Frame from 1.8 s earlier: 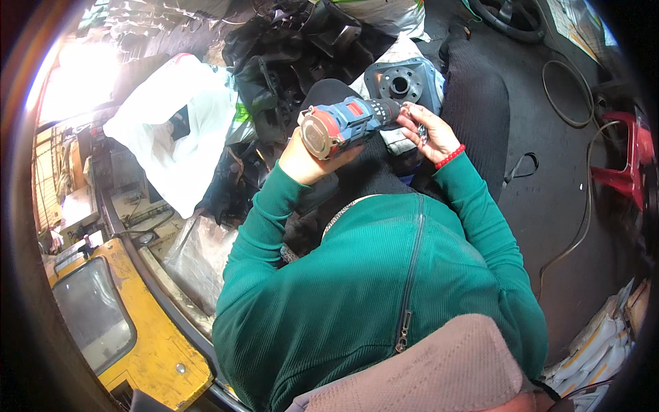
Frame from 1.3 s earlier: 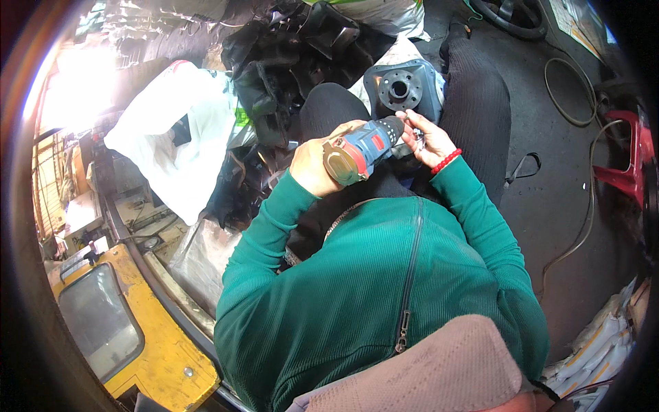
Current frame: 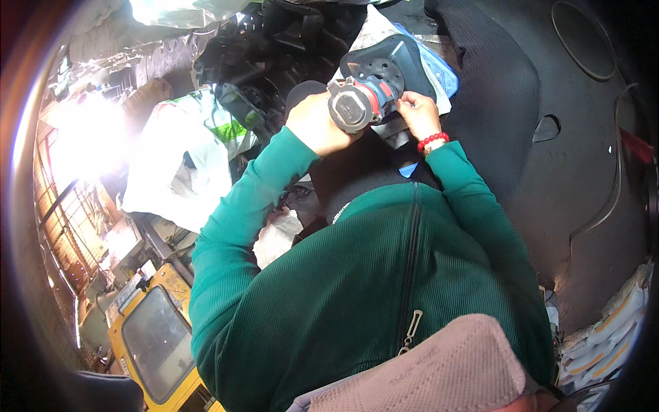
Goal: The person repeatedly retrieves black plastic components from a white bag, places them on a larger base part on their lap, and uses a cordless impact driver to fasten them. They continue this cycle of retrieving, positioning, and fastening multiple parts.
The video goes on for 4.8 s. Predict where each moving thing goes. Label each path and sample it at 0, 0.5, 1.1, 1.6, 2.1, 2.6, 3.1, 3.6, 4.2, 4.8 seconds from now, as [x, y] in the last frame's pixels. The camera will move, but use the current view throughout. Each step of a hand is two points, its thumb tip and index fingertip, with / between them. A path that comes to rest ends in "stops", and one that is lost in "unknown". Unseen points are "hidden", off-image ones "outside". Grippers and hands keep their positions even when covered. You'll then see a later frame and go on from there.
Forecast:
blue and red cordless driver: [362, 102] [347, 140] [335, 147] [311, 152] [307, 152] [303, 125] [331, 115] [336, 117] [323, 126] [316, 128]
black plastic horn with flange: [389, 70] [378, 82] stops
handful of silver screws: hidden [416, 125] [403, 127] [403, 136] hidden hidden hidden hidden hidden hidden
left hand: [358, 130]/[351, 104] [353, 176]/[347, 144] [341, 184]/[332, 152] [325, 191]/[312, 156] [319, 196]/[308, 164] [317, 159]/[306, 136] [331, 143]/[321, 118] [334, 138]/[325, 118] [338, 164]/[328, 131] [333, 163]/[329, 139]
right hand: [391, 100]/[399, 109] [416, 99]/[397, 98] [400, 102]/[379, 103] [389, 113]/[381, 109] [386, 125]/[378, 121] [404, 100]/[401, 95] [398, 60]/[397, 58] [394, 61]/[394, 62] [403, 84]/[395, 79] [397, 87]/[393, 84]

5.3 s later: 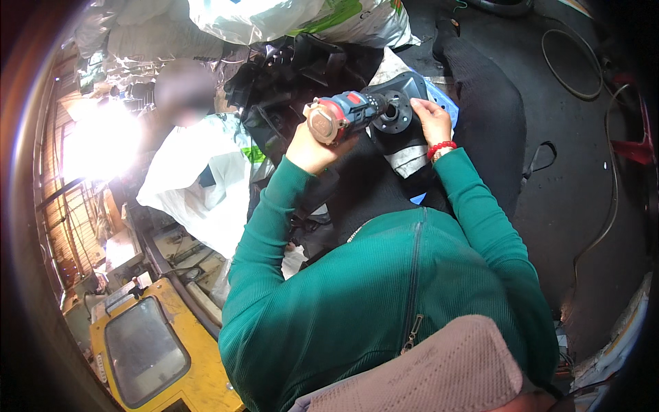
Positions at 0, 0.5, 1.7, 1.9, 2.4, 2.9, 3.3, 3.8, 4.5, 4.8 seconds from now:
blue and red cordless driver: [342, 114] [352, 105] [367, 211] [372, 221] stops
black plastic horn with flange: [396, 109] [397, 108] [387, 106] [372, 133] [243, 106] [247, 111] stops
stained white cloth: [390, 68] [390, 68] [390, 68] [395, 81] [403, 110] [413, 106] [413, 108] [413, 114] [415, 109] [415, 109]
left hand: [351, 142]/[344, 116] [347, 126]/[354, 104] [361, 233]/[360, 198] [343, 227]/[336, 184] [231, 118]/[235, 114] [405, 143]/[393, 126] [420, 167]/[419, 158] [401, 135]/[403, 122] outside outside
right hand: [412, 101]/[413, 101] [401, 108]/[403, 113] [408, 97]/[407, 100] [407, 103]/[396, 102] [427, 106]/[449, 99] [456, 86]/[463, 82] [445, 81]/[460, 79] [443, 94]/[460, 87] [386, 52]/[379, 57] [396, 41]/[389, 45]

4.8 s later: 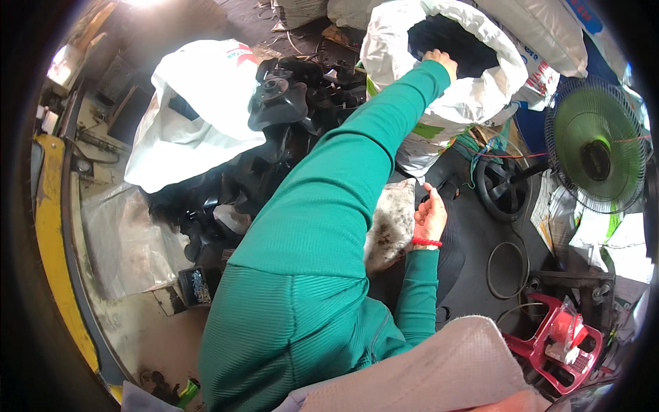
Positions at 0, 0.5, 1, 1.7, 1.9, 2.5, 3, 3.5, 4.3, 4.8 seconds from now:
blue and red cordless driver: [299, 286] [299, 286] [299, 286] [299, 286] [299, 286] [299, 286] [308, 282] [301, 253] [333, 258] [320, 252]
black plastic horn base: hidden hidden hidden [168, 116] [197, 147] [380, 240] [379, 235] [387, 235] stops
round black plastic flange: hidden [461, 131] [430, 215] [461, 252] [429, 235] [393, 234] [387, 230] stops
left hand: [449, 73]/[448, 65] [466, 137]/[464, 124] [201, 107]/[196, 104] [156, 111]/[154, 112] [163, 139]/[176, 134] [367, 199]/[360, 185] [286, 286]/[308, 264] [299, 280]/[312, 254] [337, 293]/[354, 260] [325, 285]/[337, 256]
right hand: [436, 190]/[427, 185] [451, 196]/[437, 183] [451, 221]/[444, 219] [474, 268]/[473, 258] [449, 246]/[445, 247] [408, 235]/[405, 241] [398, 236]/[399, 243] [416, 244]/[406, 235] [412, 254]/[400, 243] [389, 256]/[388, 245]

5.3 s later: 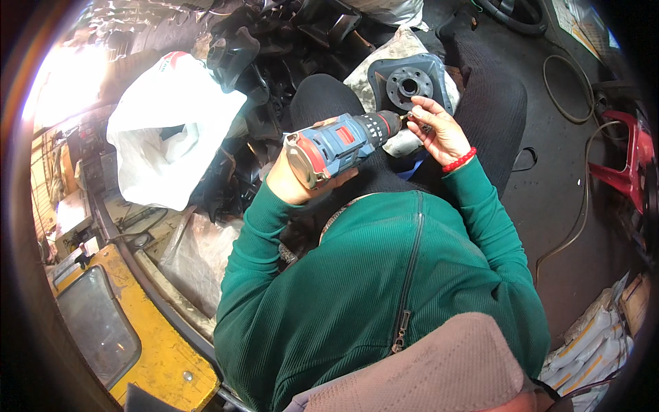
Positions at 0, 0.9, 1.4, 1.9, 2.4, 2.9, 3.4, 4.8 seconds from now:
blue and red cordless driver: [336, 145] [338, 96] [338, 83] [338, 74] [338, 71] [356, 79] [359, 71] [356, 130]
round black plastic flange: [409, 88] [405, 91] [401, 89] [395, 87] [398, 88] [403, 95] [402, 91] [409, 87]
handful of silver screws: [426, 129] hidden hidden hidden hidden hidden hidden [415, 139]
left hand: [355, 178]/[347, 126] [352, 123]/[344, 94] [350, 112]/[345, 80] [357, 100]/[351, 69] [343, 95]/[351, 72] [359, 94]/[357, 75] [366, 95]/[362, 72] [364, 163]/[366, 133]
right hand: [418, 110]/[412, 100] [420, 80]/[425, 87] [416, 77]/[418, 85] [411, 73]/[412, 81] [412, 77]/[414, 86] [416, 85]/[421, 95] [418, 81]/[421, 87] [415, 146]/[394, 120]

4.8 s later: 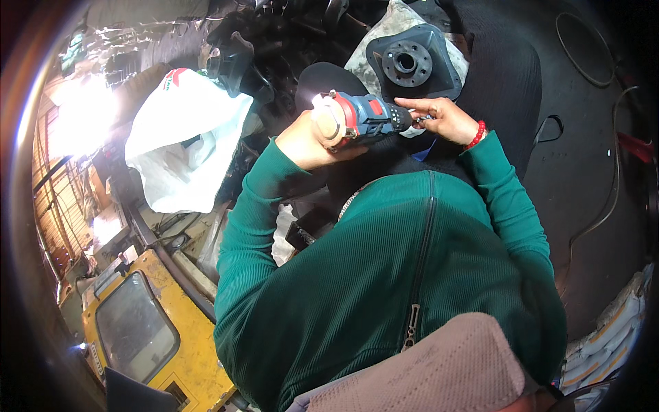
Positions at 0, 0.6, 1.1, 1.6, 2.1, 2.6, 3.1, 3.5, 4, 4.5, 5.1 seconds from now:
blue and red cordless driver: [356, 117] [343, 119] [346, 88] [364, 86] [373, 85] [378, 123] [377, 109] [355, 108] [364, 115] [365, 86] [387, 74]
handful of silver screws: [423, 118] hidden hidden hidden hidden [446, 96] [442, 103] [444, 106] [436, 111] [425, 108] hidden
left hand: [363, 153]/[363, 121] [347, 150]/[353, 118] [357, 115]/[349, 90] [363, 107]/[360, 77] [372, 106]/[362, 84] [382, 152]/[381, 111] [382, 138]/[385, 104] [363, 144]/[359, 97] [368, 139]/[372, 96] [366, 112]/[367, 88] [380, 92]/[382, 64]
right hand: [424, 125]/[397, 101] [429, 108]/[411, 93] [420, 62]/[428, 73] [420, 66]/[426, 79] [421, 63]/[428, 75] [449, 84]/[434, 65] [444, 86]/[423, 66] [437, 84]/[424, 80] [436, 85]/[427, 84] [423, 83]/[413, 84] [410, 85]/[410, 94]

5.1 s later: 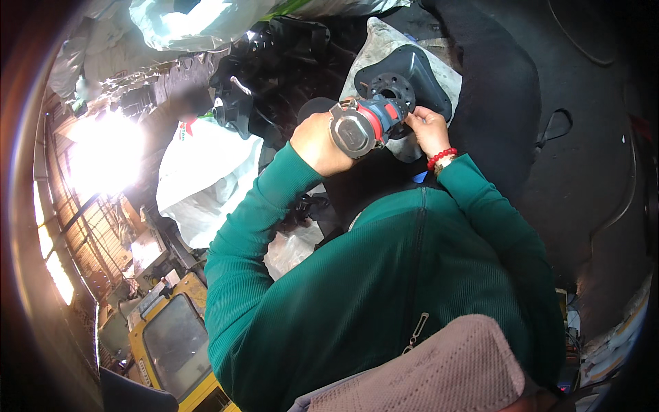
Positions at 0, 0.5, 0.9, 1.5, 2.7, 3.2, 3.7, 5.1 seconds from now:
blue and red cordless driver: [366, 124] [372, 124] [362, 97] [366, 115] [351, 166] [336, 170] [319, 135] [360, 96]
left hand: [361, 144]/[360, 113] [369, 146]/[369, 112] [365, 127]/[368, 100] [370, 144]/[365, 124] [354, 194]/[355, 169] [345, 203]/[344, 171] [335, 167]/[326, 137] [355, 119]/[353, 96]
right hand: [401, 112]/[405, 118] [402, 115]/[403, 118] [398, 101]/[407, 112] [398, 108]/[402, 114] [408, 148]/[398, 114] [410, 154]/[397, 114] [432, 102]/[423, 95] [406, 77]/[412, 86]

